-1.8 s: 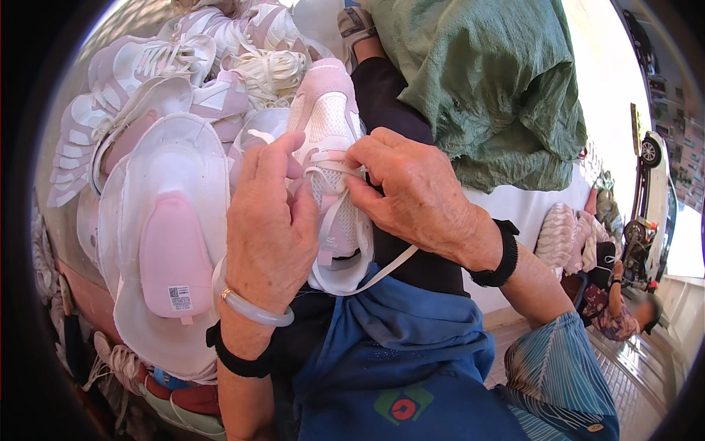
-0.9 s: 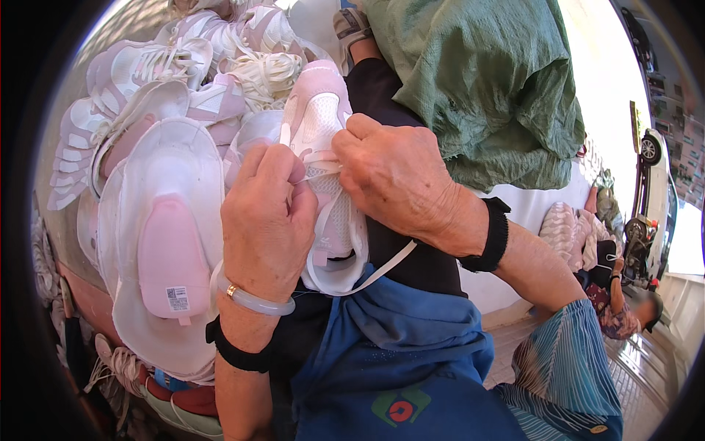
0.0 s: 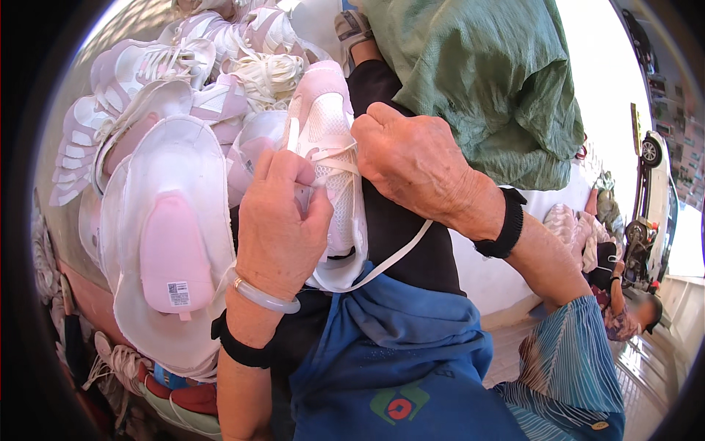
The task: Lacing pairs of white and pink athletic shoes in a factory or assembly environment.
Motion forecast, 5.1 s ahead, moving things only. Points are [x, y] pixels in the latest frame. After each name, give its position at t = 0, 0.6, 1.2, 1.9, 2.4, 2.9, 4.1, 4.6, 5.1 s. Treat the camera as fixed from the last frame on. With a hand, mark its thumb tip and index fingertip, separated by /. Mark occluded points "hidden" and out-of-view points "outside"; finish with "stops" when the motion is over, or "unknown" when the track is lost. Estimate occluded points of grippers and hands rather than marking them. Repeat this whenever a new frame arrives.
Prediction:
white and pink sneaker upper: [331, 174] [328, 177] [326, 178] [314, 191] [322, 193] [325, 178] stops
white flat shoelace: [333, 158] [331, 161] [331, 160] [323, 219] [327, 217] [324, 162] [330, 164] [329, 163] [323, 170]
left hand: [310, 191]/[303, 180] [305, 182]/[303, 167] [303, 179]/[292, 183] [301, 168]/[293, 176] [307, 169]/[300, 179] [301, 157]/[296, 151] [310, 151]/[305, 167] [309, 152]/[300, 170] [304, 146]/[303, 163]
right hand: [366, 148]/[378, 146] [355, 157]/[375, 164] [368, 147]/[368, 140] [315, 159]/[314, 146] [324, 163]/[327, 152] [354, 127]/[357, 119] [354, 151]/[359, 148] [366, 141]/[366, 139] [358, 199]/[342, 186]

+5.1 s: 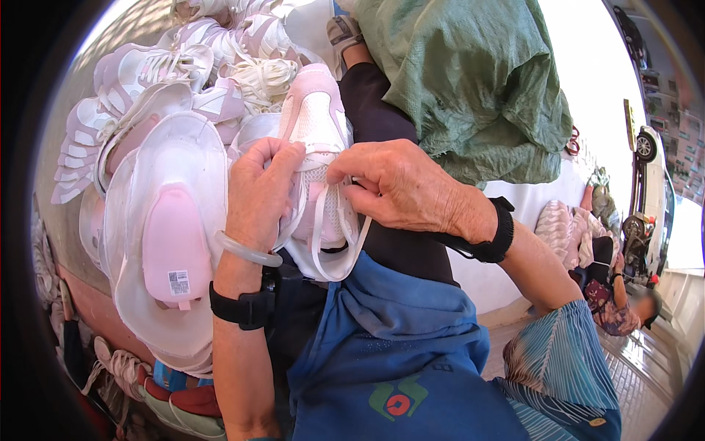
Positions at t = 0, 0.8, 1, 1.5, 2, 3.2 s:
left hand: [300, 142]/[299, 157] [303, 172]/[297, 158] [304, 174]/[298, 155] [303, 166]/[294, 151] [311, 166]/[301, 148] [303, 173]/[292, 173]
right hand: [351, 190]/[335, 177] [333, 245]/[329, 226] [341, 232]/[345, 214] [363, 177]/[363, 168] [345, 176]/[349, 158] [332, 263]/[330, 246]

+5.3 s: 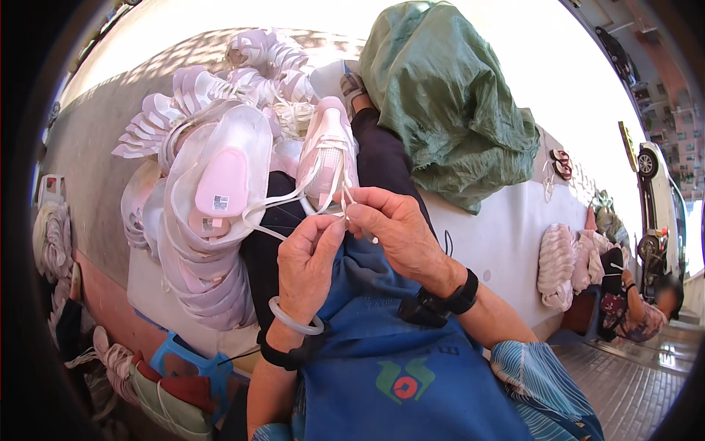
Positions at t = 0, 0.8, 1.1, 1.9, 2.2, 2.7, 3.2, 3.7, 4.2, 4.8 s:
white flat shoelace: [331, 176] [356, 161] [354, 197] [337, 186] [338, 182] [332, 187] [330, 145] [339, 149] [333, 160] [336, 152]
left hand: [336, 224]/[343, 226] [315, 207]/[342, 221] [318, 163]/[334, 162] [351, 224]/[357, 240] [339, 224]/[355, 245] [329, 186]/[352, 192] [121, 281]/[125, 288] [61, 312]/[58, 282] [292, 180]/[290, 169] [288, 159]/[281, 162]

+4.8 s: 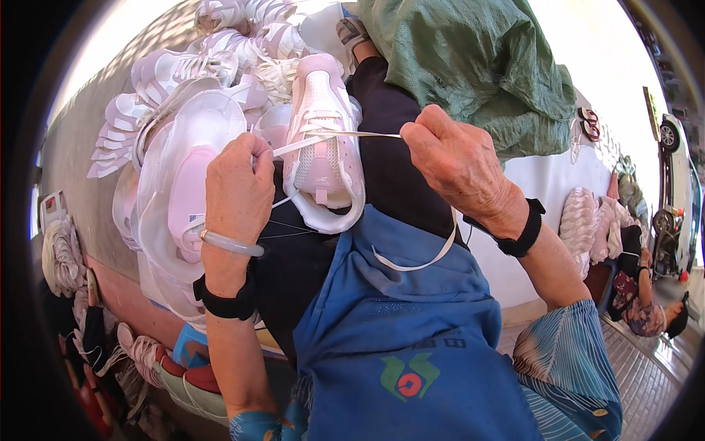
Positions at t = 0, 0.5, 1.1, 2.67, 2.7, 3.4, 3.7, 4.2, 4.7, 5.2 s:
white flat shoelace: [326, 135] [327, 135] [326, 136] [320, 133] [319, 134] [318, 134] [320, 131] [320, 131] [313, 127] [311, 130]
left hand: [266, 149]/[260, 152] [247, 168]/[249, 152] [272, 170]/[268, 168] [281, 141]/[280, 142] [281, 141]/[280, 143] [291, 142]/[289, 137] [297, 162]/[285, 131] [290, 159]/[290, 135] [303, 161]/[297, 135] [296, 158]/[292, 136]
right hand: [420, 148]/[423, 143] [392, 283]/[408, 263] [382, 263]/[397, 250] [356, 140]/[366, 146] [356, 141]/[366, 147] [346, 151]/[354, 137] [340, 175]/[361, 148] [353, 166]/[361, 157] [344, 152]/[346, 141] [324, 167]/[328, 164]

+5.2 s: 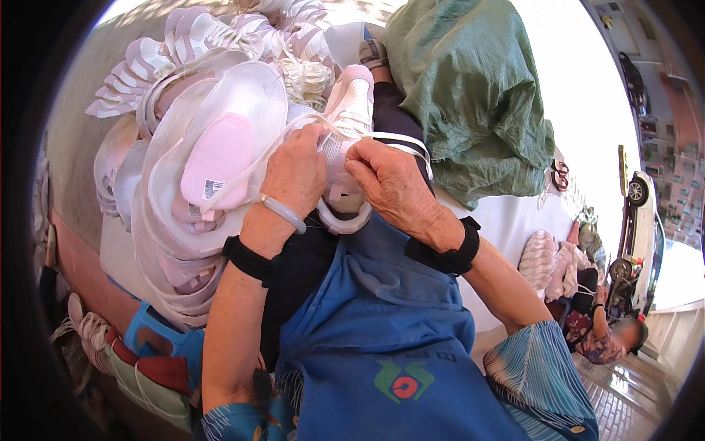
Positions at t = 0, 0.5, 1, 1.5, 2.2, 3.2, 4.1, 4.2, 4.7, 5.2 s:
white flat shoelace: [345, 132] [343, 127] [351, 140] [361, 149] [340, 156] [348, 139] [350, 133] stops
left hand: [319, 154]/[320, 133] [313, 152]/[321, 139] [325, 173]/[330, 162] [328, 201]/[335, 191] [325, 266]/[327, 262] [333, 164]/[334, 149] [331, 158]/[334, 141] [324, 160]/[327, 144] stops
right hand: [352, 168]/[354, 167] [334, 155]/[341, 150] [355, 188]/[366, 188] [348, 220]/[353, 215] [370, 234]/[372, 228] [361, 162]/[369, 161] [357, 155]/[356, 159] [356, 155]/[354, 160] [358, 155]/[354, 160] [358, 153]/[357, 152]

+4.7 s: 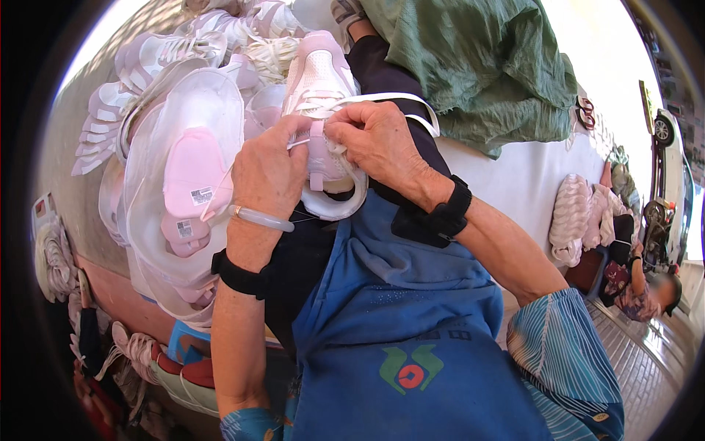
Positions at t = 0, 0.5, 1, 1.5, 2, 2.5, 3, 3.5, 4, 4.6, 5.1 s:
right hand: [335, 130]/[334, 135] [335, 127]/[336, 125] [333, 134]/[334, 132] [336, 129]/[333, 132] [333, 127]/[332, 125] [334, 135]/[336, 129] [322, 136]/[329, 130] [333, 132]/[339, 128] [332, 146]/[335, 129] [329, 140]/[338, 132] [329, 127]/[338, 126]

